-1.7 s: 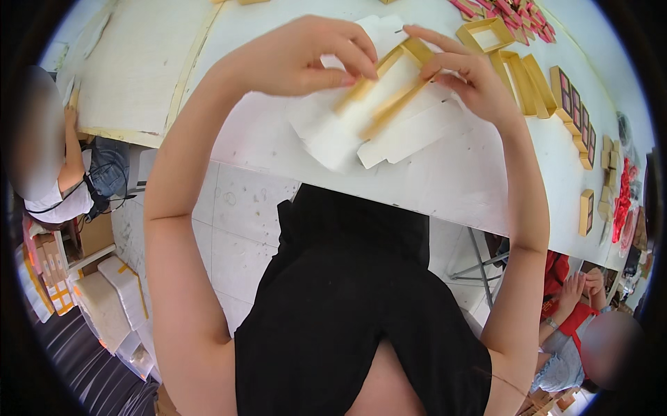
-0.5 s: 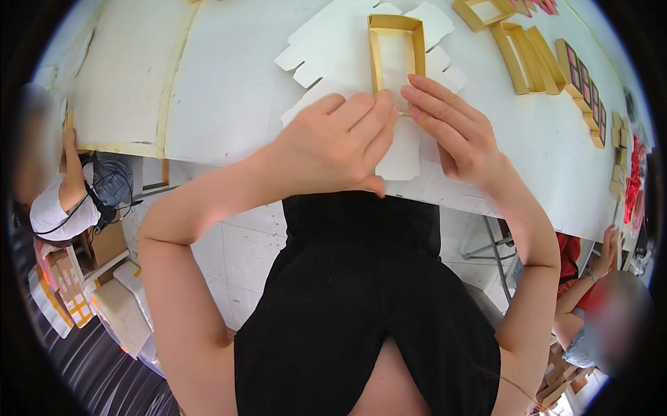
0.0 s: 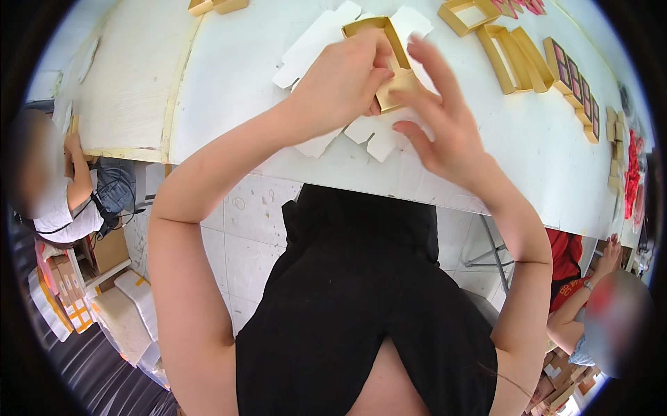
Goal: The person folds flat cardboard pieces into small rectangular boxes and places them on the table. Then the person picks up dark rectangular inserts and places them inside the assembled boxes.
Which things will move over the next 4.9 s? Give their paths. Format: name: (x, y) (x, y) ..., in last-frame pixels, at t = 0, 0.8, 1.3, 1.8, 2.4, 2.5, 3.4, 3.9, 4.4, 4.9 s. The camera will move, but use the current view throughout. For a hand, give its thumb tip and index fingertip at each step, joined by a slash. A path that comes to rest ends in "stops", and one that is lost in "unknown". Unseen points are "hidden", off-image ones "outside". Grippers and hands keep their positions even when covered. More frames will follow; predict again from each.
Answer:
gold cardboard box: (384, 62) (382, 70) (384, 78) (501, 57) (496, 64) stops
gold cardboard box: (323, 68) (323, 68) (323, 68) (366, 80) (361, 86) (362, 85) (360, 82) (328, 32) (376, 86) (376, 88)
left hand: (387, 71)/(384, 68) (340, 69)/(382, 36) (367, 38)/(367, 40) (342, 163)/(373, 112) (361, 161)/(357, 129) (362, 163)/(355, 132) (369, 105)/(356, 96) (355, 22)/(356, 32) (400, 58)/(382, 51) (410, 67)/(384, 57)
right hand: (406, 119)/(395, 94) (399, 124)/(409, 111) (401, 116)/(405, 92) (501, 87)/(505, 82) (424, 134)/(401, 107) (424, 132)/(399, 104) (395, 95)/(385, 87) (380, 34)/(364, 14) (395, 131)/(399, 124) (400, 127)/(390, 111)

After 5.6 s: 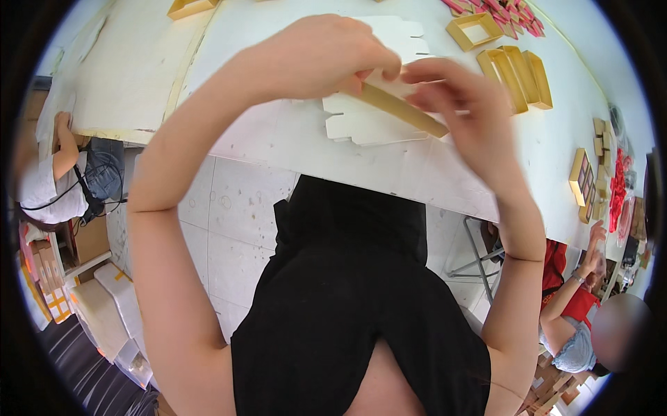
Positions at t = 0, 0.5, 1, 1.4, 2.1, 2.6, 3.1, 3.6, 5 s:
gold cardboard box: (394, 94) (436, 99) (392, 103) (393, 90) (397, 83) (400, 83) (396, 89) (380, 79) (405, 76)
left hand: (356, 86)/(372, 74) (365, 38)/(375, 41) (358, 143)/(357, 135) (380, 147)/(381, 135) (394, 133)/(392, 121) (401, 75)/(398, 68) (402, 73)/(401, 67) (343, 60)/(370, 68) (369, 149)/(382, 123)
right hand: (428, 88)/(413, 74) (447, 125)/(455, 86) (420, 144)/(420, 134) (409, 143)/(412, 134) (429, 145)/(408, 119) (408, 129)/(405, 121) (391, 133)/(405, 128) (436, 76)/(428, 75) (418, 127)/(414, 120)

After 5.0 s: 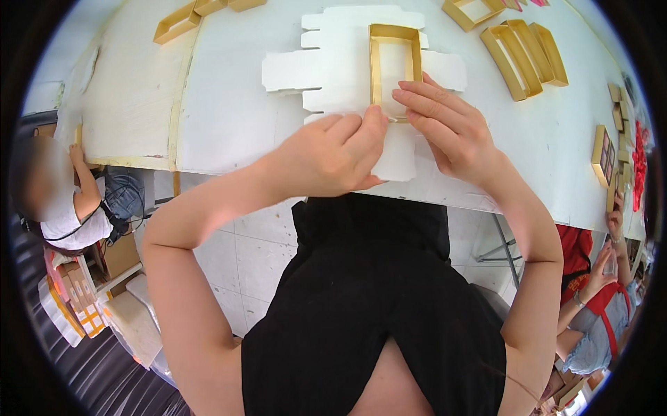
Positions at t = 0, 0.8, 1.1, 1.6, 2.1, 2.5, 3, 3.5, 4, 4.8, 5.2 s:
gold cardboard box: (396, 73) (398, 73) (399, 67) (438, 47) (507, 72) stops
gold cardboard box: (339, 68) (339, 68) (339, 68) (372, 90) (371, 74) (373, 81) (373, 78) (379, 62) (390, 46) (381, 79) (377, 65)
left hand: (370, 153)/(379, 126) (412, 46)/(409, 41) (383, 68)/(399, 39) (379, 93)/(378, 34) (359, 151)/(379, 120) (355, 104)/(366, 84) (374, 121)/(375, 112) (371, 77)/(349, 70) (380, 21)/(368, 24) (403, 55)/(386, 51) (370, 49)/(366, 42)
right hand: (420, 124)/(414, 118) (406, 114)/(408, 110) (412, 109)/(422, 107) (453, 95)/(468, 83) (496, 102)/(512, 80) (408, 110)/(393, 81) (401, 123)/(398, 111) (413, 68)/(398, 61) (424, 150)/(406, 128) (404, 117)/(398, 106) (400, 79)/(392, 73)

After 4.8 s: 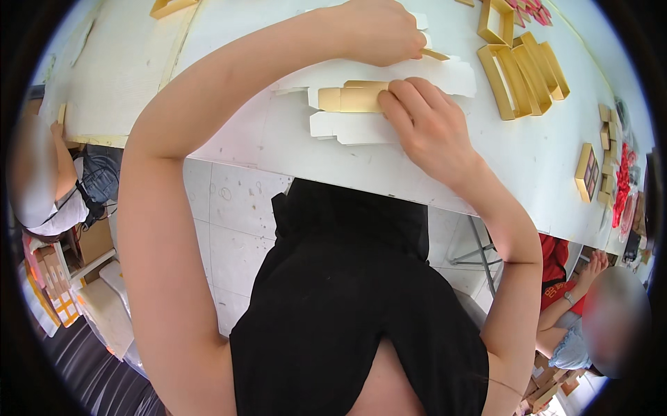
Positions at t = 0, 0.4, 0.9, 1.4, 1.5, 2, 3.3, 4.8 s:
gold cardboard box: (380, 75) (378, 61) (386, 113) (369, 111) (365, 110) (375, 92) (375, 87) (395, 69)
left hand: (403, 55)/(386, 48) (373, 45)/(369, 37) (345, 68)/(358, 61) (326, 156)/(344, 150) (332, 156)/(344, 153) (340, 159)/(369, 143) (369, 96)/(363, 94) (348, 83)/(362, 80)
right hand: (398, 115)/(394, 103) (398, 78)/(391, 71) (455, 118)/(428, 105) (406, 160)/(402, 142) (396, 162)/(396, 143) (390, 152)/(384, 137) (394, 133)/(380, 122) (446, 72)/(431, 68)

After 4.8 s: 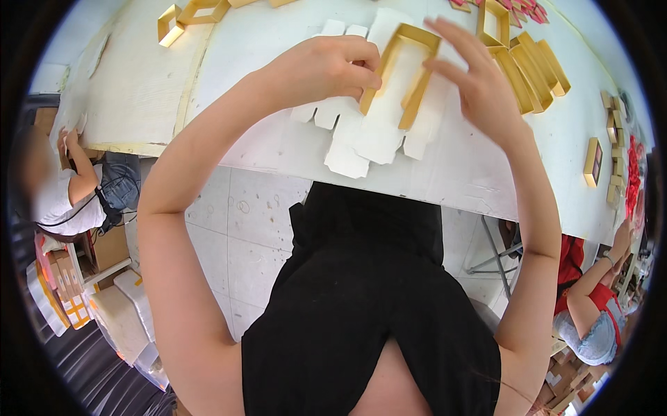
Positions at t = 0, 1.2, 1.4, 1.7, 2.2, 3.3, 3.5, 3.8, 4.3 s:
gold cardboard box: (400, 76) (413, 67) (412, 63) (411, 61) (411, 63) (486, 110) (502, 116) (485, 106) (506, 106)
stack of flat white cardboard blanks: (370, 99) (370, 99) (370, 99) (370, 99) (370, 99) (370, 99) (371, 99) (319, 110) (319, 111)
left hand: (358, 92)/(370, 88) (409, 93)/(393, 82) (418, 67)/(405, 71) (398, 38)/(424, 22) (359, 51)/(399, 31) (451, 115)/(465, 63) (421, 94)/(433, 54) (363, 95)/(375, 56) outside
right hand: (449, 77)/(434, 74) (442, 120)/(435, 71) (424, 107)/(421, 66) (417, 97)/(414, 94) (417, 110)/(428, 108) (480, 145)/(494, 143) (485, 146)/(503, 142) (471, 143)/(490, 136) (498, 104)/(533, 78)

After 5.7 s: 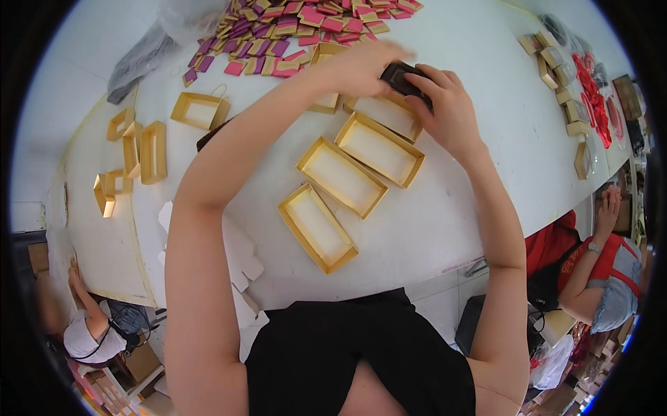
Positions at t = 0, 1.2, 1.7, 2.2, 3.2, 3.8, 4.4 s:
gold cardboard box: (409, 96) (427, 83) (426, 101) stops
gold cardboard box: (389, 114) (389, 114) (389, 114) (389, 114) (380, 115) (396, 127) (421, 91)
gold cardboard box: (325, 75) (325, 75) (325, 75) (325, 75) (325, 75) (325, 75) (370, 60)
stack of dark plastic inserts: (212, 136) (249, 129) (346, 101) (283, 101) (227, 112) stops
dark plastic insert: (409, 81) (432, 70) (435, 76) stops
dark plastic insert: hidden hidden (380, 96) (409, 59) (382, 97) (401, 112) (427, 79)
left hand: (387, 84)/(409, 56) (253, 141)/(240, 130) (343, 85)/(342, 72) (289, 80)/(277, 81) (361, 95)/(354, 93) (364, 96)/(362, 94) (333, 78)/(335, 77)
right hand: (412, 96)/(410, 77) (452, 86)/(457, 73) (390, 109)/(396, 55) (411, 88)/(405, 50) (399, 111)/(385, 89) (428, 124)/(411, 110) (452, 100)/(446, 88)

